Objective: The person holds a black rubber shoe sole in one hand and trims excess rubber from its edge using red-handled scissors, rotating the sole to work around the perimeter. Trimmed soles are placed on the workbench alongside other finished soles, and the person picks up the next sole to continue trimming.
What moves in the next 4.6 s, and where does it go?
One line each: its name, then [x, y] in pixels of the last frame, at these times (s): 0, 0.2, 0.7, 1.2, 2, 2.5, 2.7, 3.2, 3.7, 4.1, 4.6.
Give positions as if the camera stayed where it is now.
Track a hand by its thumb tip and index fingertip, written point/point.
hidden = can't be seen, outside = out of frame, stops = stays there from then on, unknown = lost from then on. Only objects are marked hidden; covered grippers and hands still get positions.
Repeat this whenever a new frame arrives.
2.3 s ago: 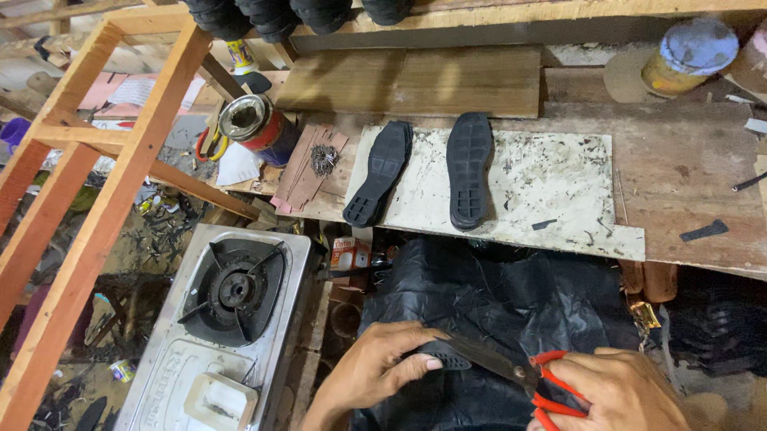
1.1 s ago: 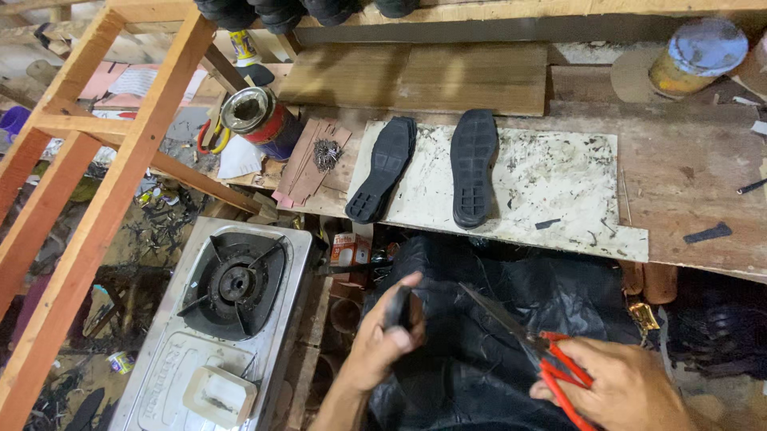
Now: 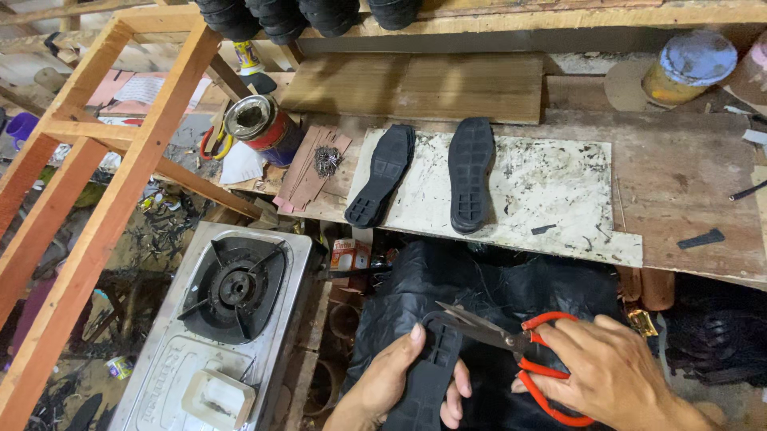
red-handled scissors: [515, 344] [521, 347] [532, 344] [566, 302] [560, 210] stops
black rubber shoe sole: [425, 383] [421, 388] [422, 388] [461, 138] [469, 174] stops
left hand: [416, 320]/[457, 383] [419, 325]/[453, 391] [428, 331]/[464, 348] [454, 208]/[419, 170] [451, 266]/[430, 234] [437, 301]/[429, 281] [433, 302]/[426, 282] [438, 297]/[432, 277] [399, 202]/[387, 178] [398, 201]/[380, 169] [398, 203]/[379, 171]
right hand: [527, 387]/[538, 331] [543, 396]/[542, 365] [555, 384]/[558, 348] [559, 332]/[573, 305] [572, 211]/[581, 203] [613, 177]/[609, 177] [634, 173]/[620, 171] [657, 167]/[631, 162] [659, 166]/[626, 162] [657, 171]/[623, 169] [656, 171]/[609, 184]

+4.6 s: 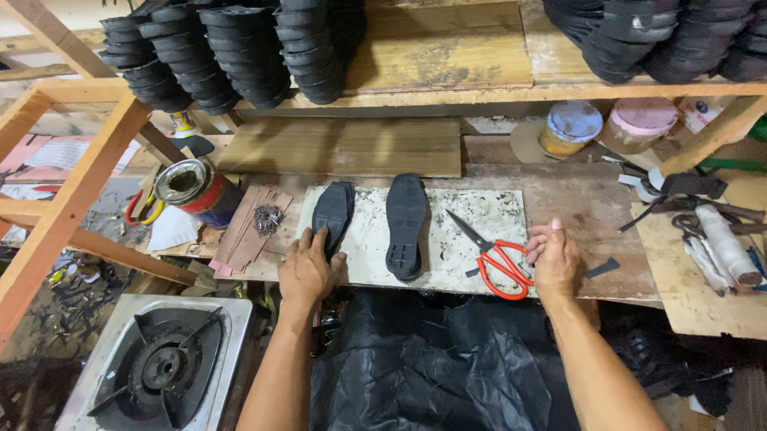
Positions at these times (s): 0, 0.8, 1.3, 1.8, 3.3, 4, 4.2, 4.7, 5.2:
right hand: [560, 212]/[527, 224] [558, 211]/[533, 222] [560, 212]/[534, 222] [559, 211]/[534, 221] [562, 213]/[539, 210] stops

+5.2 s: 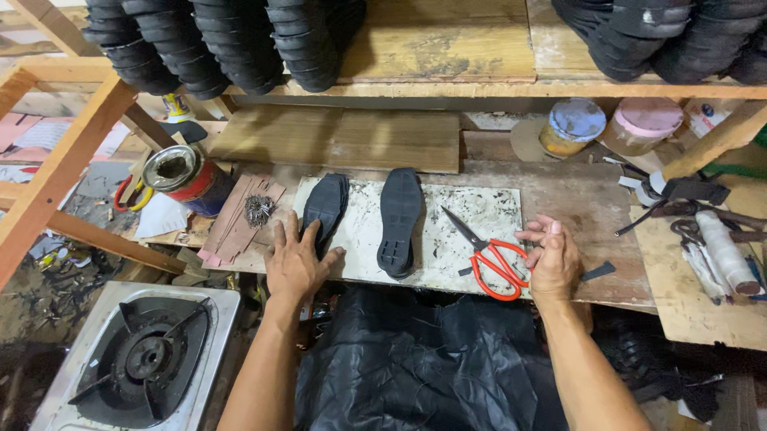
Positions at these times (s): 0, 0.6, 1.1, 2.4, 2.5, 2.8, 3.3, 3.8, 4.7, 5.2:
left hand: [342, 251]/[315, 221] [343, 251]/[316, 219] [344, 250]/[318, 218] [329, 249]/[323, 218] [330, 249]/[325, 222] [333, 248]/[326, 222] [336, 246]/[328, 220] [338, 247]/[329, 221] [435, 264]/[424, 228] [389, 233]/[366, 206]
right hand: [559, 217]/[538, 210] [559, 216]/[538, 209] [564, 214]/[530, 219] [563, 214]/[536, 216] [563, 214]/[536, 216] [563, 212]/[536, 215] [565, 209]/[538, 213] [564, 207]/[538, 211] [550, 195]/[536, 205] [547, 206]/[539, 217]

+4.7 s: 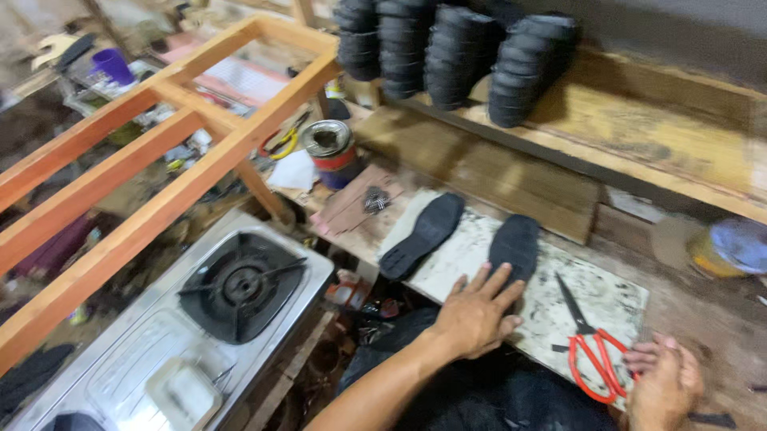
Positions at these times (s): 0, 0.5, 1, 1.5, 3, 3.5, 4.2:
red-handled scissors: [586, 332] [586, 332] [582, 331] [591, 342] [461, 428] outside outside
black rubber shoe sole: [423, 237] [423, 237] [427, 235] [432, 344] [422, 372] [425, 383] [432, 395]
left hand: [516, 323]/[517, 282] [481, 272]/[469, 237] [411, 249]/[409, 234] [425, 346]/[431, 324] [411, 375]/[417, 345] [410, 379]/[419, 353] [414, 385]/[424, 365]
right hand: [678, 312]/[653, 313] [667, 321]/[651, 327] [588, 357]/[606, 338] [593, 367]/[595, 340] outside/[471, 421] outside outside

